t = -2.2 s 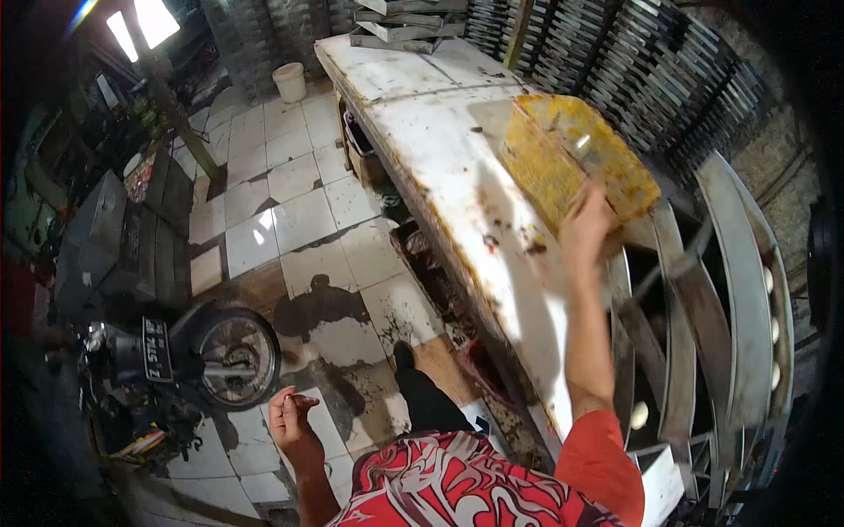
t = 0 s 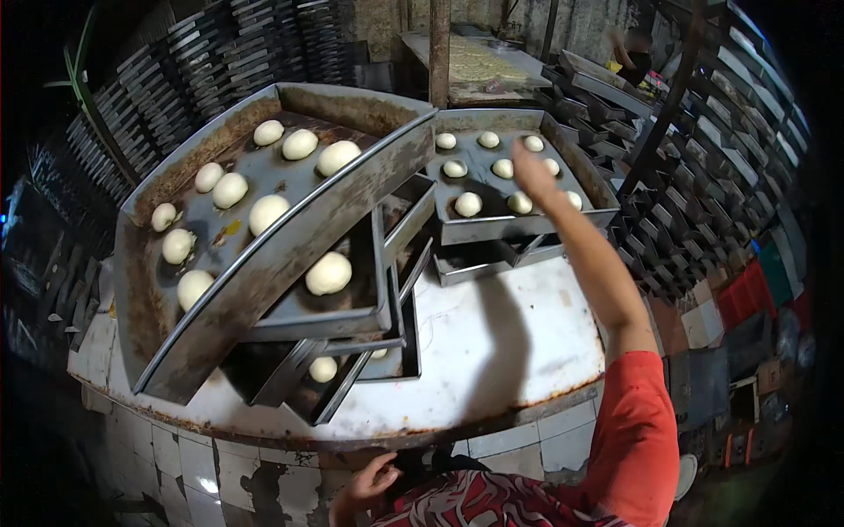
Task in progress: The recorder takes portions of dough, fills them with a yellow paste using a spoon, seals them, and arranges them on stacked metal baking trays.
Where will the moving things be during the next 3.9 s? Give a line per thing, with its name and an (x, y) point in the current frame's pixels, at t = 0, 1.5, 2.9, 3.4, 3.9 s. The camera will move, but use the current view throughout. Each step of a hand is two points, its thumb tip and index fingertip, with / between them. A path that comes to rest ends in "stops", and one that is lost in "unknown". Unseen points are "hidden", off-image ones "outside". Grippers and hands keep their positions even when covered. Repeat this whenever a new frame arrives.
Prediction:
metal baking tray full of buns: (508, 174) (565, 55) (212, 165) stops
left hand: (391, 477)/(391, 458) (495, 17)/(417, 18) (683, 474)/(642, 340) (778, 413)/(787, 392) (746, 262)/(749, 259)
right hand: (513, 164)/(514, 163) (697, 136)/(683, 129) (637, 315)/(627, 317) (670, 384)/(663, 385) (661, 381)/(660, 381)

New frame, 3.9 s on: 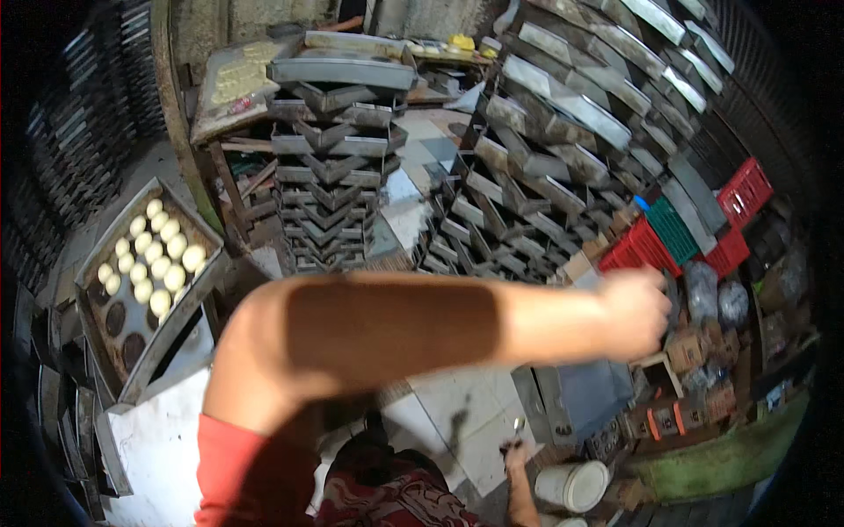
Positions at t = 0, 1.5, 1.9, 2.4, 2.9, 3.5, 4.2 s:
metal spoon: (516, 432) hidden hidden hidden hidden (390, 470) (407, 523)
right hand: (513, 443)/(512, 443) (429, 335)/(426, 336) (336, 382)/(338, 383) (342, 440)/(345, 440) (364, 498)/(367, 497) (389, 479)/(391, 473) (419, 523)/(408, 511)

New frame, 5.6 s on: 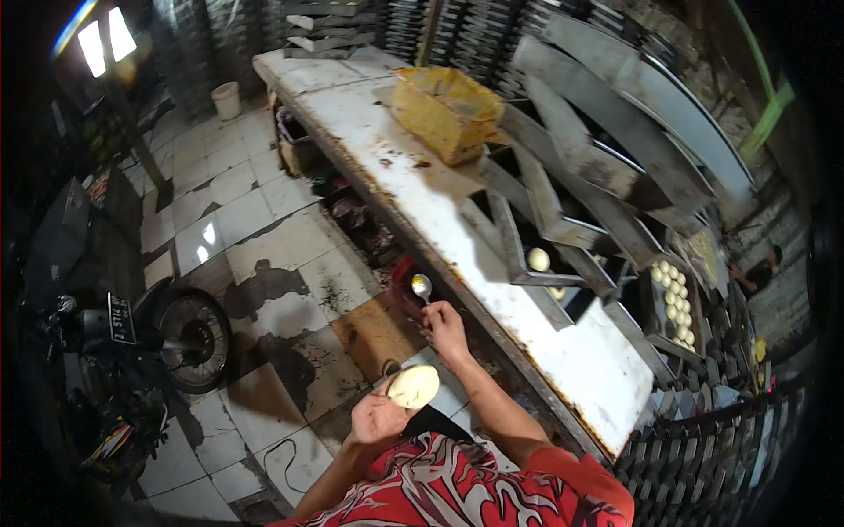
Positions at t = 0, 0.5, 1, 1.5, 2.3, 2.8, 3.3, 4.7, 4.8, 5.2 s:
metal spoon: (425, 295) (425, 85) (431, 101) (435, 112) (418, 180) (424, 186) stops
pale dough ball: (413, 386) (347, 237) (346, 160) (367, 108) (370, 138) (340, 203) (390, 257) (596, 367) (601, 369) (603, 398)
left hand: (388, 395)/(410, 370) (350, 238)/(348, 228) (344, 152)/(356, 164) (358, 101)/(374, 111) (364, 130)/(372, 129) (335, 195)/(349, 186) (383, 237)/(393, 239) (606, 345)/(606, 362) (605, 349)/(608, 366) (613, 398)/(621, 370)
right hand: (431, 309)/(427, 315) (429, 93)/(429, 98) (431, 123)/(431, 124) (438, 101)/(438, 106) (418, 182)/(422, 174) (349, 189)/(350, 182) (423, 271)/(428, 263) (601, 380)/(624, 375) (594, 381)/(617, 375) (601, 404)/(613, 396)

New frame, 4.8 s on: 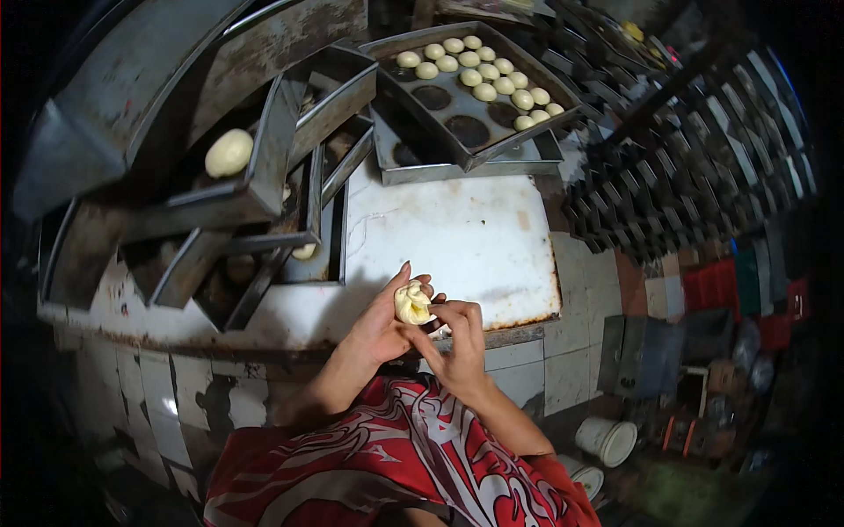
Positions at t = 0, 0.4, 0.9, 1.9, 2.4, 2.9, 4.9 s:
pale dough ball: (413, 304) (426, 375) (346, 376) (452, 340) (438, 306) (413, 276) hidden
left hand: (402, 264)/(427, 276) (441, 365)/(432, 299) (331, 357)/(345, 342) (465, 331)/(471, 308) (451, 304)/(447, 285) (429, 300)/(409, 256) (179, 376)/(173, 364)
right hand: (413, 332)/(434, 306) (432, 381)/(439, 363) (356, 397)/(362, 389) (463, 349)/(458, 328) (453, 306)/(460, 293) (417, 249)/(412, 251) (516, 103)/(518, 100)

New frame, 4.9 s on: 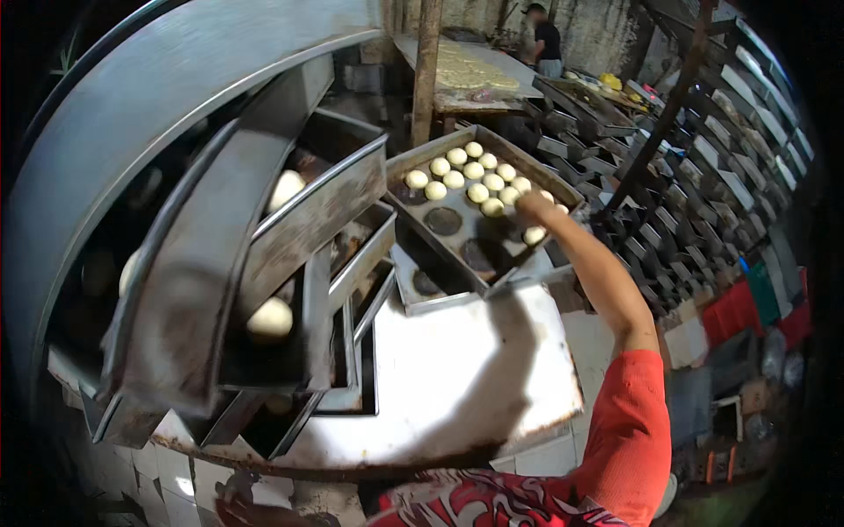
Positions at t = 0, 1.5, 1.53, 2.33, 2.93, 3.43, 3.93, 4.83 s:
metal spoon: hidden (172, 396) (170, 401) (142, 385) (122, 371) (182, 404) (190, 407) (190, 407)
pale dough ball: (534, 235) (218, 472) (215, 466) (173, 420) (155, 374) (162, 436) (206, 492) (384, 494)
left hand: (224, 496)/(215, 483) (190, 478)/(187, 469) (185, 470)/(183, 462) (119, 409)/(124, 397) (92, 370)/(100, 361) (125, 436)/(126, 416) (166, 497)/(169, 482) (369, 504)/(380, 494)
right hand: (517, 213)/(519, 208) (182, 403)/(182, 394) (178, 409)/(178, 401) (137, 336)/(142, 335) (114, 371)/(115, 370) (177, 414)/(173, 407) (164, 497)/(158, 490) outside/(385, 524)

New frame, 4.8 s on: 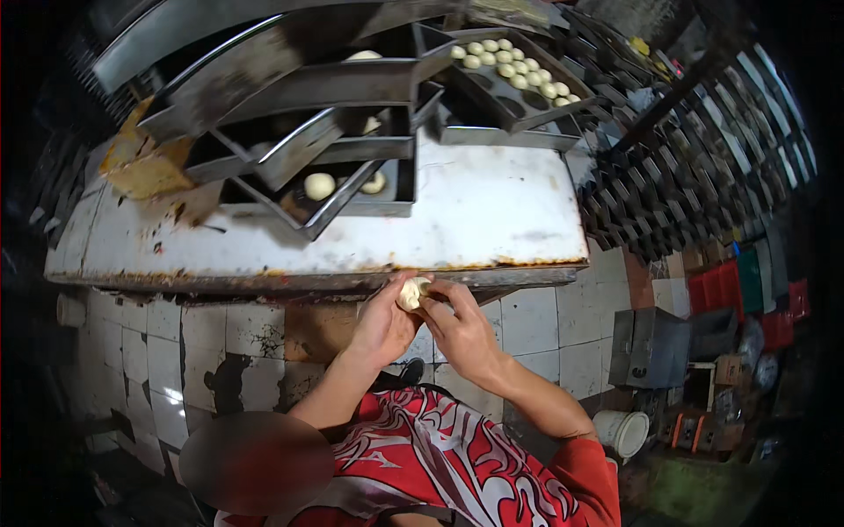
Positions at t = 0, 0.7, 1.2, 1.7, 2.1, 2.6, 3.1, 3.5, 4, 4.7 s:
mostly empty metal baking tray: (178, 33) (178, 33) (178, 33) (178, 33) (178, 33) (310, 44) (279, 35) outside stops
pale dough ball: (413, 294) (478, 220) (488, 213) (488, 130) (478, 11) hidden outside hidden hidden hidden
pale dough ball: (518, 82) (518, 82) (518, 82) (518, 82) (518, 82) (520, 88) (521, 93) (521, 97) (393, 261) (255, 360)
left hand: (406, 280)/(418, 272) (482, 231)/(491, 213) (498, 222)/(491, 203) (410, 281)/(395, 256) (248, 178)/(198, 142) (241, 186)/(243, 197) (195, 166)/(191, 158) (257, 255)/(237, 250) (361, 255)/(382, 239) (225, 357)/(230, 349)
right hand: (423, 319)/(423, 299) (492, 231)/(498, 216) (514, 237)/(510, 224) (502, 233)/(502, 228) (511, 248)/(510, 232) unknown

